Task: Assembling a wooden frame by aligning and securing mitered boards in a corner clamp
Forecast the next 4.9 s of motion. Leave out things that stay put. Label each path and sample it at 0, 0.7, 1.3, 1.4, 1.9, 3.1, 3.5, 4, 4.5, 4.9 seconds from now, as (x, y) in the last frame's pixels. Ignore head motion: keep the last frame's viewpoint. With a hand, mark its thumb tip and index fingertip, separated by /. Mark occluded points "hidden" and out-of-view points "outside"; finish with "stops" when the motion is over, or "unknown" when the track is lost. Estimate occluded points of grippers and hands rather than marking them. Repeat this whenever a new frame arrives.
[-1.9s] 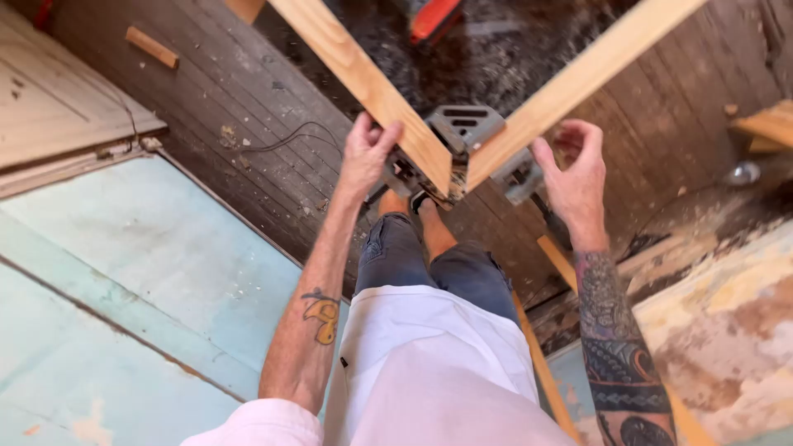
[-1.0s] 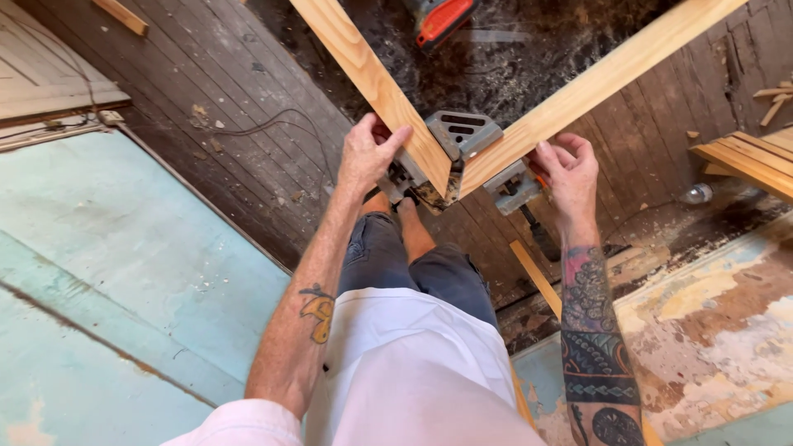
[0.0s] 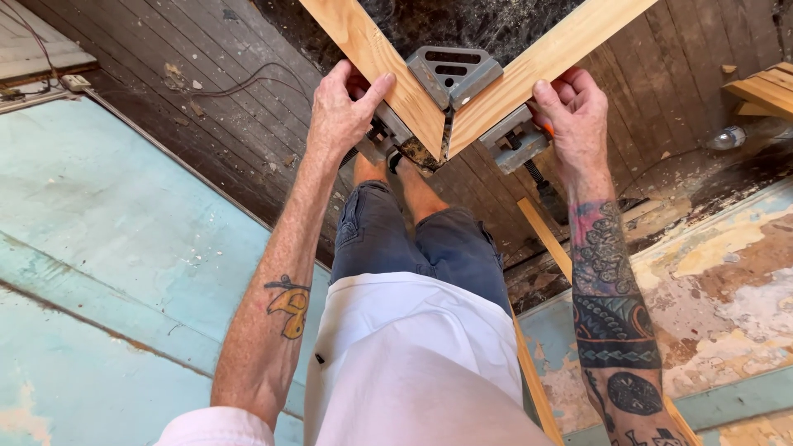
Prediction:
mitered pine board: (375, 57) (384, 69) (385, 67) (386, 67) (392, 73) (386, 66) (377, 63) (378, 60) (365, 44) (365, 50)
mitered pine board: (545, 62) (535, 75) (540, 71) (537, 74) (532, 79) (540, 72) (542, 73) (542, 73) (555, 58) (555, 58)
left hand: (389, 76)/(359, 94) (392, 83)/(366, 95) (396, 84)/(365, 82) (398, 87)/(379, 87) (463, 171)/(394, 89) (460, 171)/(425, 91) (456, 165)/(442, 141) (453, 164)/(458, 137) stops
right hand: (538, 83)/(551, 65) (532, 93)/(545, 68) (529, 95)/(540, 82) (532, 93)/(555, 100) (531, 93)/(562, 105) (530, 98)/(535, 89) (527, 99)/(533, 94) (529, 101)/(533, 91) (520, 112)/(539, 105) (536, 206)/(561, 186)

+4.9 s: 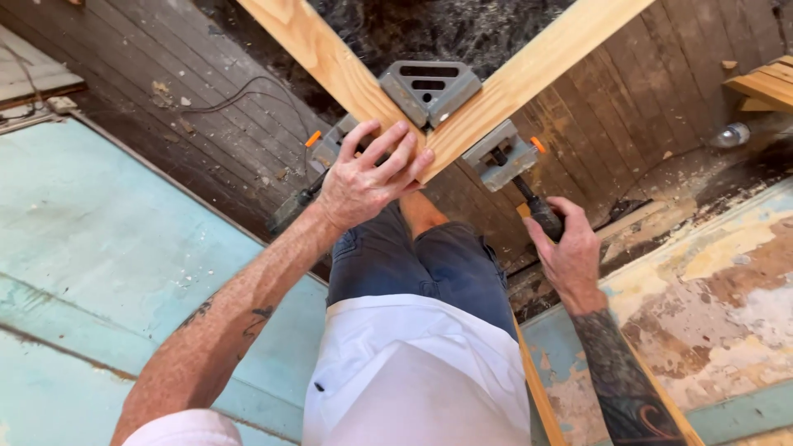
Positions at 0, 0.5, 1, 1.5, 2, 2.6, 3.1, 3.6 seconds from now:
mitered pine board: (325, 64) (313, 50) (318, 54) (322, 55) (320, 58) (288, 25) outside outside
mitered pine board: (530, 74) (530, 74) (530, 74) (530, 74) (530, 74) (530, 74) outside outside
right hand: (525, 220)/(551, 198) (559, 199)/(526, 211) (556, 204)/(526, 222) (556, 198)/(520, 217) (547, 214)/(534, 204) (528, 223)/(592, 193) outside outside

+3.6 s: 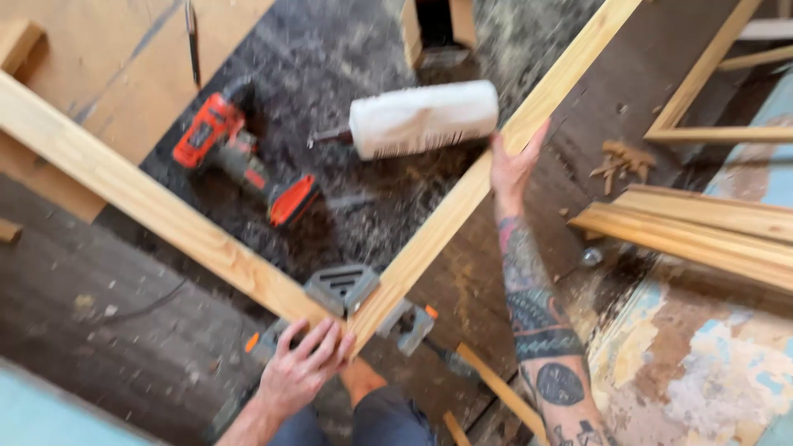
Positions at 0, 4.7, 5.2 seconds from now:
mitered pine board: (155, 204) (272, 235) (272, 235)
mitered pine board: (486, 171) hidden (417, 242)
left hand: (346, 359)/(350, 336) (374, 374)/(420, 344) (435, 340)/(433, 273)

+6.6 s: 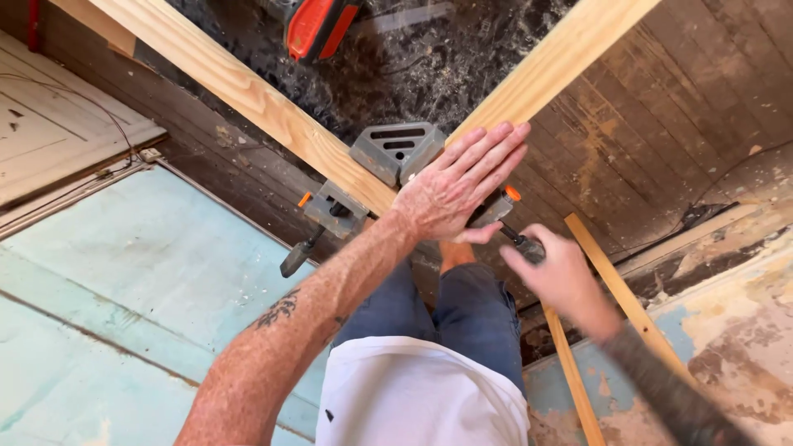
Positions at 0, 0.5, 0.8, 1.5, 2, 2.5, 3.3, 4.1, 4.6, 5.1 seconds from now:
mitered pine board: (545, 74) (545, 69) (547, 68) (544, 71) (539, 75) (509, 115) (471, 161) (463, 168) stops
gray metal corner clamp: (401, 173) (402, 172) (401, 173) (399, 175) (400, 173) (393, 181) (393, 181) (409, 166) stops
left hand: (507, 223)/(529, 144) (502, 220)/(525, 143) (501, 220)/(524, 143) (496, 221)/(520, 143) (499, 224)/(524, 146) (509, 236)/(532, 160) (461, 213)/(491, 192) (295, 266)/(311, 258) (329, 259)/(315, 251) (316, 269)/(309, 273)
right hand: (503, 256)/(526, 249) (509, 239)/(523, 254) (504, 236)/(522, 245) (502, 237)/(518, 244) (500, 238)/(516, 255) (516, 259)/(513, 252) (395, 223)/(419, 240) (391, 224)/(425, 233) stops

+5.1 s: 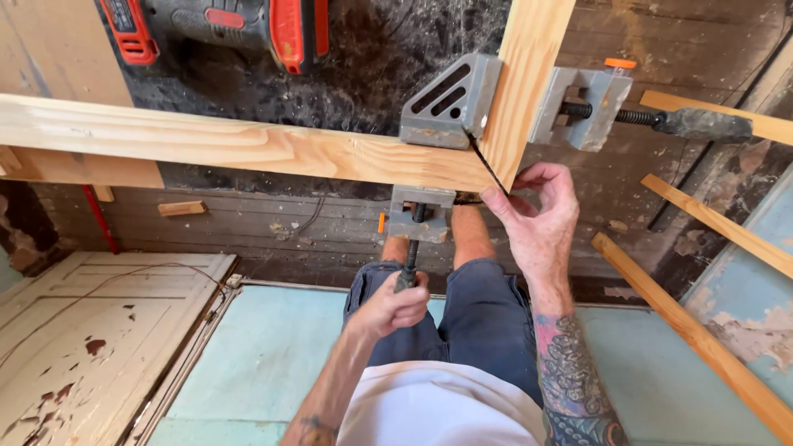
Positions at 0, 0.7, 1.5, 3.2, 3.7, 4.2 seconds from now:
mitered pine board: (248, 145) (248, 145) (248, 145) (145, 124) (179, 131) (224, 140)
mitered pine board: (525, 77) (525, 74) (530, 68) (540, 24) (532, 50) (529, 58)
gray metal corner clamp: (462, 121) (459, 125) (462, 119) (433, 117) stops
left hand: (427, 288)/(422, 296) (434, 284)/(422, 295) (431, 272)/(419, 289) outside unknown

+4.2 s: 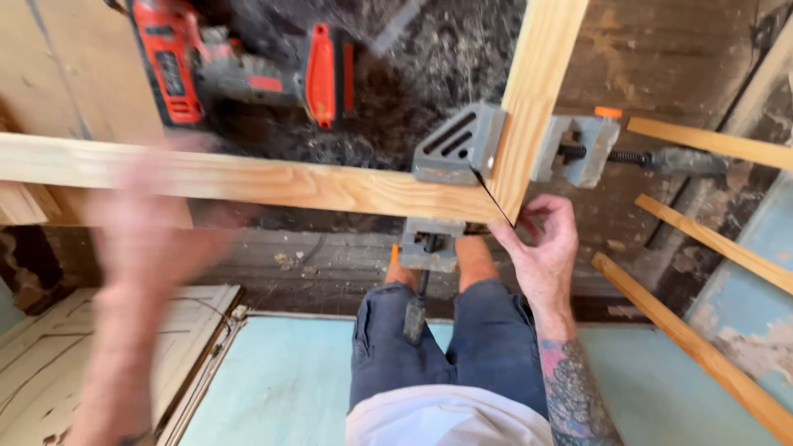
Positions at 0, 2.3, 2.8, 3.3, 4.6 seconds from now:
mitered pine board: (266, 181) (304, 187) (299, 188) (305, 179) (333, 178)
mitered pine board: (537, 99) hidden hidden (520, 112) (523, 144)
left hand: (233, 196)/(219, 157) (324, 203)/(270, 174) (328, 208)/(276, 177) (334, 208)/(282, 161) (363, 203)/(291, 173)

